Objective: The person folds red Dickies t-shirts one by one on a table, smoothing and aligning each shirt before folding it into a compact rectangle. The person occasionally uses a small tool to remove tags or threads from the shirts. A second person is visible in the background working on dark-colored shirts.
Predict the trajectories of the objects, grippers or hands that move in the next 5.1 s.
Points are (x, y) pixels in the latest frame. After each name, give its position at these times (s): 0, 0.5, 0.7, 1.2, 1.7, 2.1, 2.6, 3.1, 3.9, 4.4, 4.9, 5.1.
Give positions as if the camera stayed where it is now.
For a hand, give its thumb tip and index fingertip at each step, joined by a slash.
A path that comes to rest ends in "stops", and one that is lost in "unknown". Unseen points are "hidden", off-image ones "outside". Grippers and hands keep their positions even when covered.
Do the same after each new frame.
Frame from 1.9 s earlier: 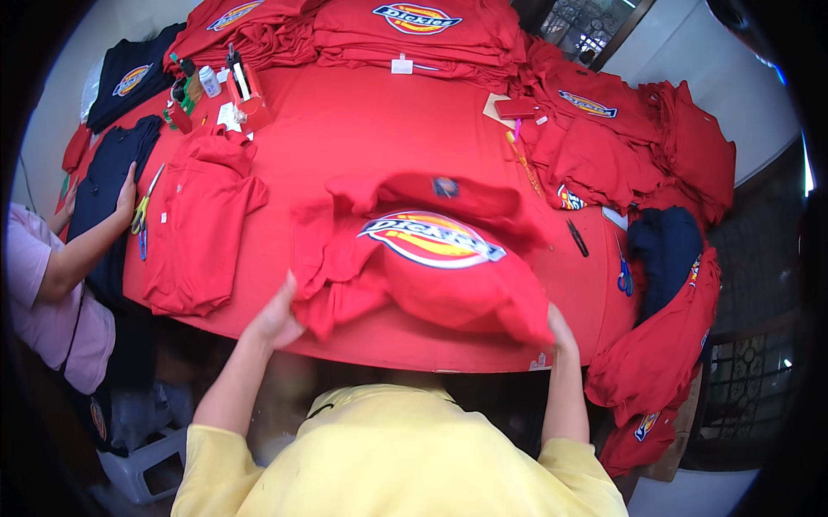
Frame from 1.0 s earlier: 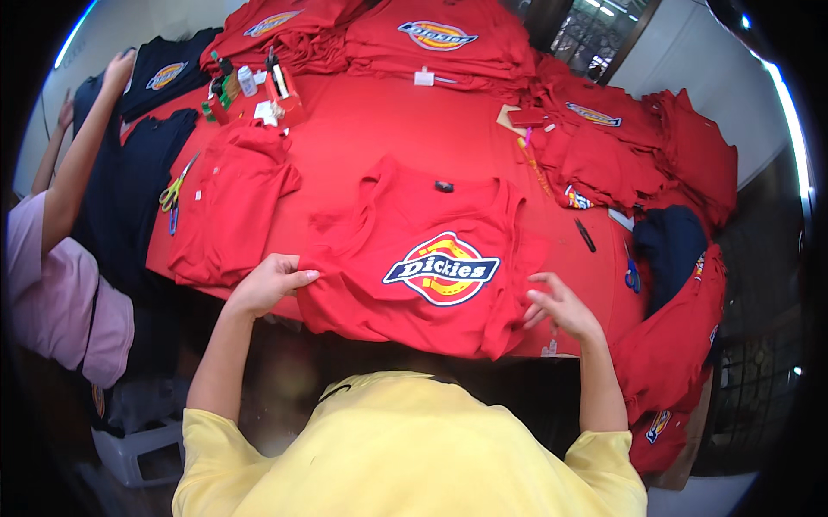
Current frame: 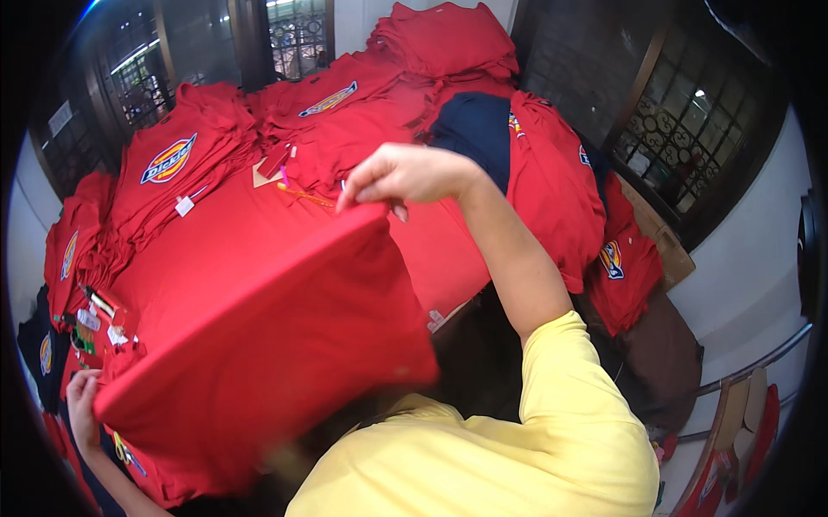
red Dickies shirt: (265, 355) (259, 70) (309, 40) (337, 89) stops
red Dickies tank top: (554, 194) (554, 194) (554, 194) (548, 184) (318, 334) (297, 373) (297, 372) (293, 374) (290, 379) (287, 380) (273, 386) (271, 388)
small white sticker: hidden hidden hidden hidden hidden (247, 338) (247, 338) (247, 338) (264, 345) (256, 364) (250, 381) (255, 371)
left hand: (96, 379)/(102, 376) (111, 84)/(117, 81) (201, 62)/(202, 59) (295, 236)/(297, 232) (239, 345)/(246, 335) (234, 382)/(239, 394) (276, 363)/(264, 363) (262, 381)/(255, 388) (277, 354)/(280, 352) (276, 373)/(273, 372) (240, 387)/(243, 378) (247, 381)/(248, 373)
right hand: (362, 203)/(346, 213) outside outside (547, 131)/(554, 129) (328, 301)/(317, 282) (311, 336)/(303, 329) (288, 326)/(290, 325) (307, 250)/(305, 254) (289, 344)/(282, 340) (274, 348)/(271, 347) (225, 359)/(225, 359) (251, 367)/(247, 365)

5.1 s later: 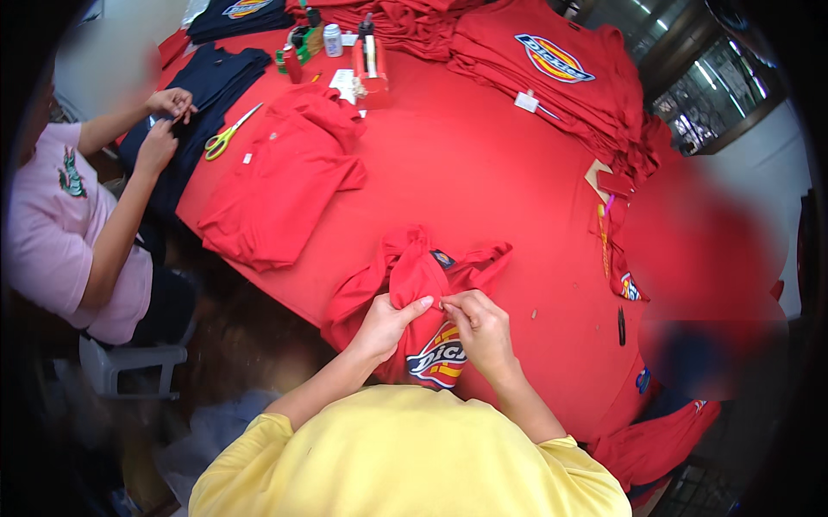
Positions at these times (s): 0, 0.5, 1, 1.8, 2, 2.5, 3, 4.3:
red Dickies tank top: (417, 308) (420, 309) (412, 310) (417, 308) (413, 314) (294, 375) (398, 398) (446, 384)
small white sticker: (440, 304) (425, 253) (412, 206) hidden hidden hidden hidden hidden
left hand: (427, 303)/(432, 295) (449, 319)/(451, 315) (396, 303)/(387, 287) (389, 298)/(393, 291) (392, 294)/(434, 306) (176, 370)/(201, 370) (276, 437)/(291, 418) (291, 294)/(304, 287)
right hand: (450, 306)/(449, 301) (463, 323)/(463, 320) (423, 201)/(428, 200) (465, 197)/(474, 187) (480, 315)/(486, 303) (419, 377)/(408, 360) (531, 367)/(527, 355) (589, 383)/(585, 378)

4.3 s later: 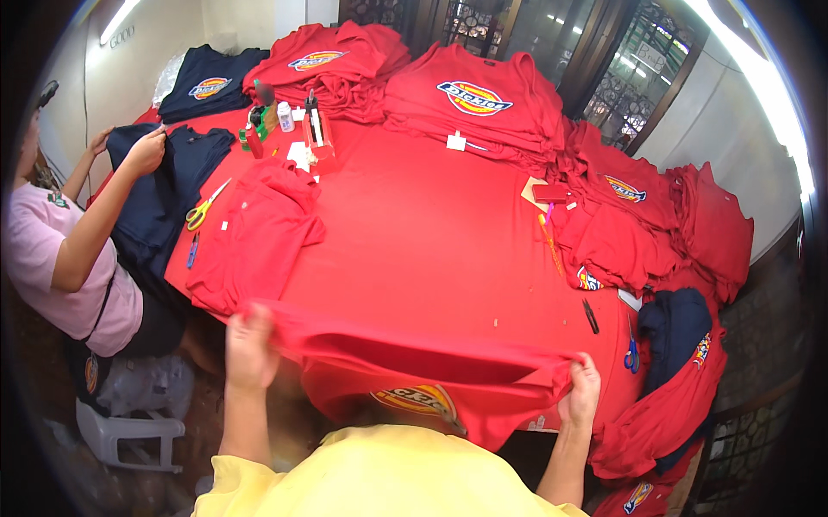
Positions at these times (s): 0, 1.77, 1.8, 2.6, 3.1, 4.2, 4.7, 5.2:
red Dickies tank top: (414, 381) (422, 330) (422, 328) (425, 321) (426, 323) (433, 324) (434, 328) (432, 333)
left hand: (271, 315)/(281, 312) (385, 230)/(373, 220) (385, 228)/(375, 220) (383, 217)/(372, 211) (320, 356)/(311, 353) (362, 348)/(360, 335) (373, 356)/(385, 347) (329, 345)/(319, 335)
right hand: (561, 364)/(555, 360) (498, 253)/(502, 246) (498, 252)/(501, 247) (496, 242)/(506, 240) (504, 389)/(511, 392) (498, 362)/(502, 365) (484, 355)/(474, 344) (521, 360)/(526, 353)

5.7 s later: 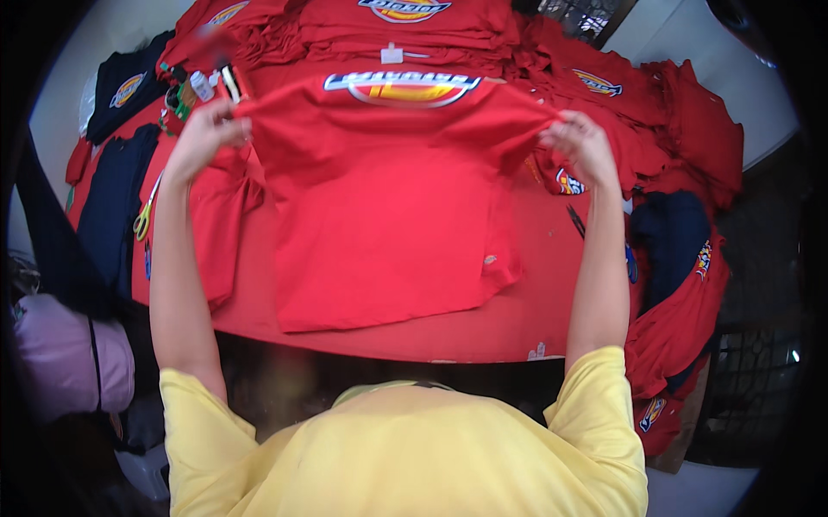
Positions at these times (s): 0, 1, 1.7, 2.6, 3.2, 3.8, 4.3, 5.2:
red Dickies tank top: (395, 194) (399, 247) (335, 228) (312, 231) (300, 231) (309, 235) (319, 236) (339, 226)
small piece of white tape: hidden hidden hidden hidden (235, 107) (245, 142) (259, 183) (333, 163)
left hand: (241, 122)/(243, 118) (416, 217)/(408, 212) (291, 181)/(280, 181) (275, 191)/(283, 190) (262, 189)/(268, 183) (289, 188)/(304, 169) (284, 176)/(289, 174) (290, 183)/(294, 162)
right hand: (555, 122)/(553, 115) (432, 211)/(431, 209) (330, 129)/(309, 111) (246, 96)/(249, 92) (264, 105)/(266, 94) (309, 160)/(324, 151) (301, 160)/(303, 178) (351, 165)/(363, 148)

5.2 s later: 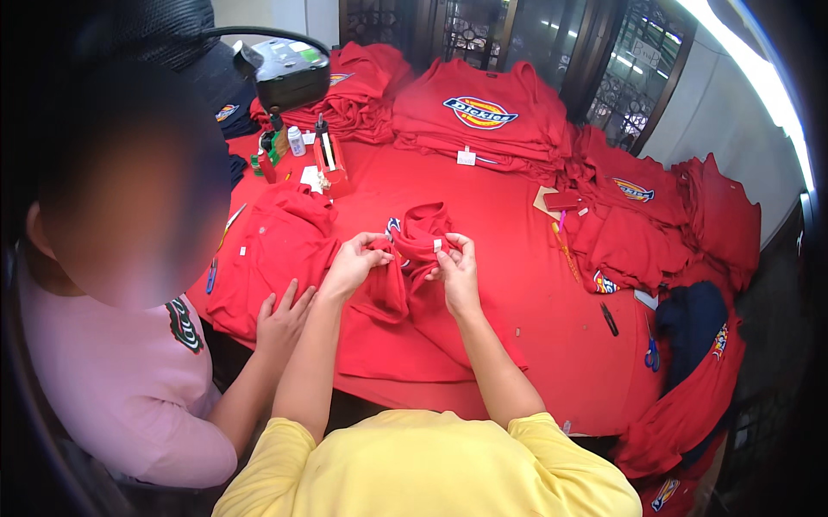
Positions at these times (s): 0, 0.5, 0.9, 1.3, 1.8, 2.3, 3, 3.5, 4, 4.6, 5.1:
red Dickies tank top: (417, 297) (437, 301) (462, 312) (467, 315) (463, 318) (455, 317) (450, 324) (446, 323) (491, 220) (447, 277) (629, 264)
black thread snips: (609, 319) (609, 319) (609, 319) (601, 316) (514, 301) (469, 296) (633, 325) (589, 319) (593, 332) stops
small piece of white tape: (437, 244) (506, 268) (555, 285) (550, 310) (550, 310) (550, 310) hidden hidden hidden (516, 330) hidden
left hand: (382, 253)/(386, 236) (406, 275)/(413, 265) (447, 300)/(456, 284) (453, 297)/(459, 282) (449, 284)/(456, 276) (448, 286)/(457, 277) (271, 294)/(273, 274) (347, 282)/(352, 282) (286, 156)/(291, 142) (406, 284)/(417, 269) (621, 227)/(631, 233)
right hand: (436, 249)/(446, 237) (503, 255)/(495, 257) (553, 277)/(556, 270) (600, 329)/(609, 324) (510, 313)/(510, 287) (470, 303)/(472, 286) (612, 325)/(613, 325) (581, 317)/(590, 311) (629, 234)/(635, 224) (549, 355)/(549, 337) (634, 290)/(692, 288)

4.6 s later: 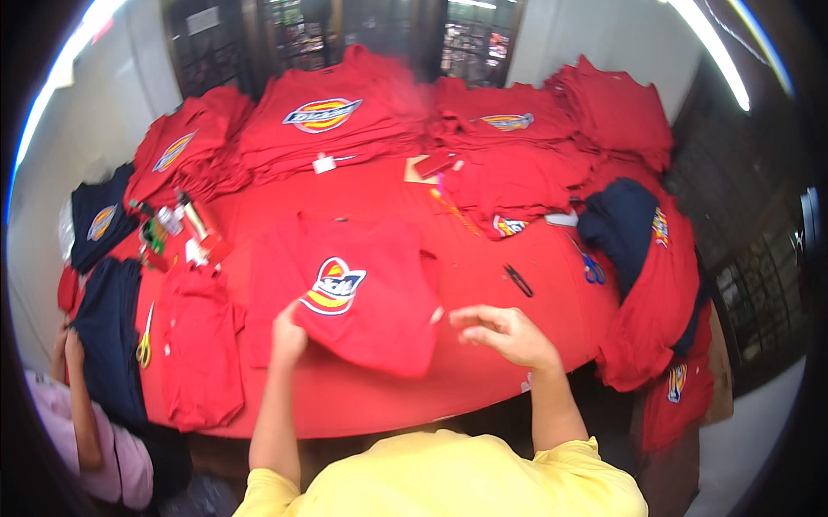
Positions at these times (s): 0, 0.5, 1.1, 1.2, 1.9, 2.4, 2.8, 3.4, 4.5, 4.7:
red Dickies tank top: (349, 291) (526, 204) (529, 170) stops
red Dickies t-shirt: (653, 297) (653, 297) (662, 286) (662, 292) (398, 432) (298, 436) (385, 454) (390, 424) (399, 344) (406, 349)
left hand: (313, 314)/(318, 295) (500, 172)/(515, 172) (519, 208)/(508, 189) (533, 209)/(523, 194) (359, 370)/(360, 371) (157, 440)/(146, 429) (269, 457)/(258, 442) (242, 455)/(229, 425) (301, 280)/(292, 271) (319, 276)/(311, 268)
right hand: (467, 334)/(461, 315) (538, 230)/(604, 203) (674, 220)/(677, 220) (685, 236)/(687, 240) (458, 440)/(448, 459) (363, 445)/(314, 439) (487, 425)/(468, 431) (544, 367)/(518, 352) (460, 230)/(459, 237) (443, 243)/(444, 234)

